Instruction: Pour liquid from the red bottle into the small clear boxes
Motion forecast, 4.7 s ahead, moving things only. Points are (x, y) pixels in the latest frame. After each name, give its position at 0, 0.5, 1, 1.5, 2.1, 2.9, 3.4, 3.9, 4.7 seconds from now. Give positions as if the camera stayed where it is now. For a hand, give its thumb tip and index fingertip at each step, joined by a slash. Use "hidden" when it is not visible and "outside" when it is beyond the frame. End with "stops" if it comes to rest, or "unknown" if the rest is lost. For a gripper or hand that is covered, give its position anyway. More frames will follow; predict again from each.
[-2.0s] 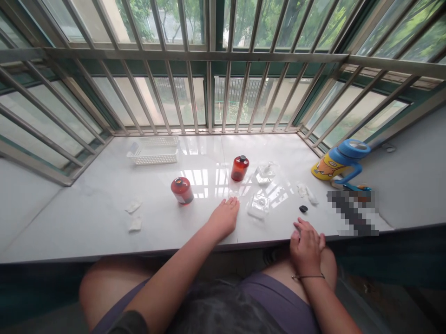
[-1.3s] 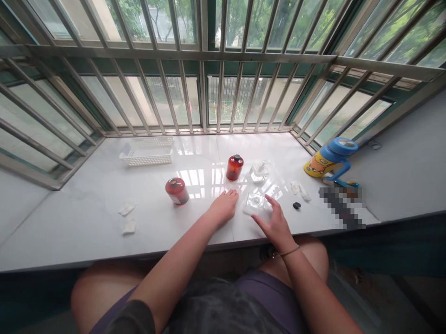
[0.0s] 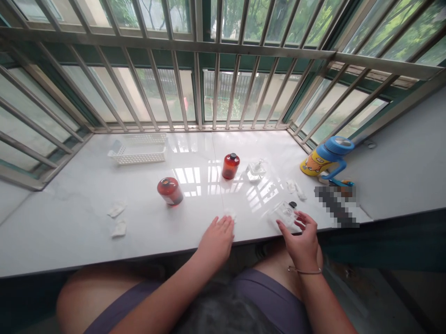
red bottle with white label: (170, 191) (170, 191) (170, 191) (170, 191) (170, 191) (170, 191) (173, 195) (178, 213) (178, 213)
small clear plastic box: (284, 216) (277, 219) (279, 218) (280, 218) (271, 216) (263, 220) (243, 211) (226, 214) (224, 214)
black bottle cap: (293, 204) (293, 204) (293, 204) (293, 204) (293, 204) (293, 204) (293, 204) (293, 204) (282, 200)
small white tissue wad: (229, 215) (209, 186) (201, 192) (179, 200) (151, 210) (141, 192) (134, 180) stops
left hand: (232, 236)/(235, 223) (218, 199)/(217, 189) (211, 207)/(209, 197) (244, 214)/(243, 202) (158, 225)/(159, 214) (142, 177)/(146, 176) (183, 199)/(171, 182) (187, 225)/(170, 193) (182, 227)/(158, 204)
right hand: (279, 221)/(299, 212) (273, 222)/(291, 211) (276, 222)/(294, 212) (276, 222)/(293, 212) (268, 220)/(285, 207) (262, 225)/(277, 211) (242, 217)/(252, 200) (231, 225)/(235, 201) (279, 201)/(282, 198)

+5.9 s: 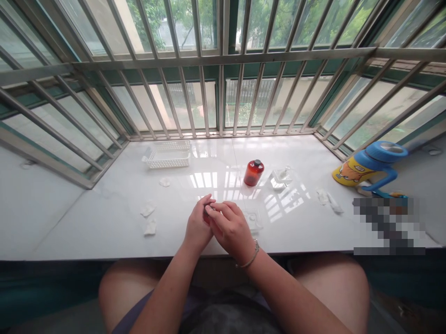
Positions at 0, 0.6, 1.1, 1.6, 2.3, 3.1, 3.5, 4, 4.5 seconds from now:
red bottle with white label: (211, 216) (211, 217) (212, 216) (212, 216) (213, 215) (213, 210) (253, 188) (265, 191) (265, 191)
black bottle cap: (208, 209) (207, 210) (209, 209) (209, 210) (208, 210) (215, 202) (258, 179) (270, 181) (270, 181)
translucent white dropper: (335, 204) (335, 204) (335, 204) (335, 204) (335, 204) (335, 204) (335, 204) (335, 204) (317, 210)
left hand: (211, 210)/(210, 197) (221, 219)/(209, 198) (221, 217)/(210, 198) (221, 217)/(210, 198) (212, 213)/(210, 198) (222, 224)/(200, 197) (219, 228)/(213, 216) (251, 240)/(254, 220) (248, 247)/(258, 227)
right hand: (213, 219)/(203, 209) (209, 229)/(206, 210) (213, 227)/(220, 204) (215, 225)/(223, 208) (212, 215)/(208, 203) (214, 206)/(221, 201) (255, 182)/(270, 178) (276, 186)/(283, 179) (331, 201)/(338, 198)

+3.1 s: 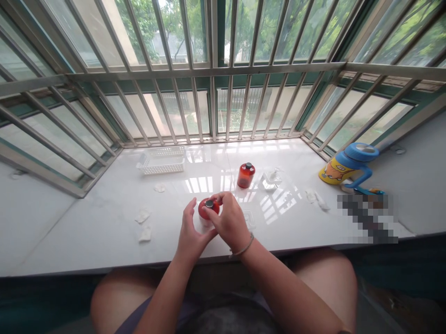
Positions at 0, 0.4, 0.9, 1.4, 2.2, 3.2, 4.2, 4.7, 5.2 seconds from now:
red bottle with white label: (208, 212) (244, 189) (257, 192) stops
black bottle cap: (209, 204) (249, 180) (261, 182) stops
translucent white dropper: (322, 202) (322, 202) (322, 202) (305, 208) (276, 217) (254, 219) (253, 221) (250, 222) (247, 219)
left hand: (217, 225)/(195, 201) (213, 229)/(208, 218) (245, 240)/(247, 220) (243, 247)/(251, 227) stops
right hand: (208, 208)/(215, 203) (246, 184)/(259, 179) (266, 187)/(272, 180) (319, 200)/(325, 196) (275, 221)/(278, 213) (252, 221)/(261, 202) (246, 221)/(255, 203) (254, 227)/(259, 209) (268, 224)/(263, 210)

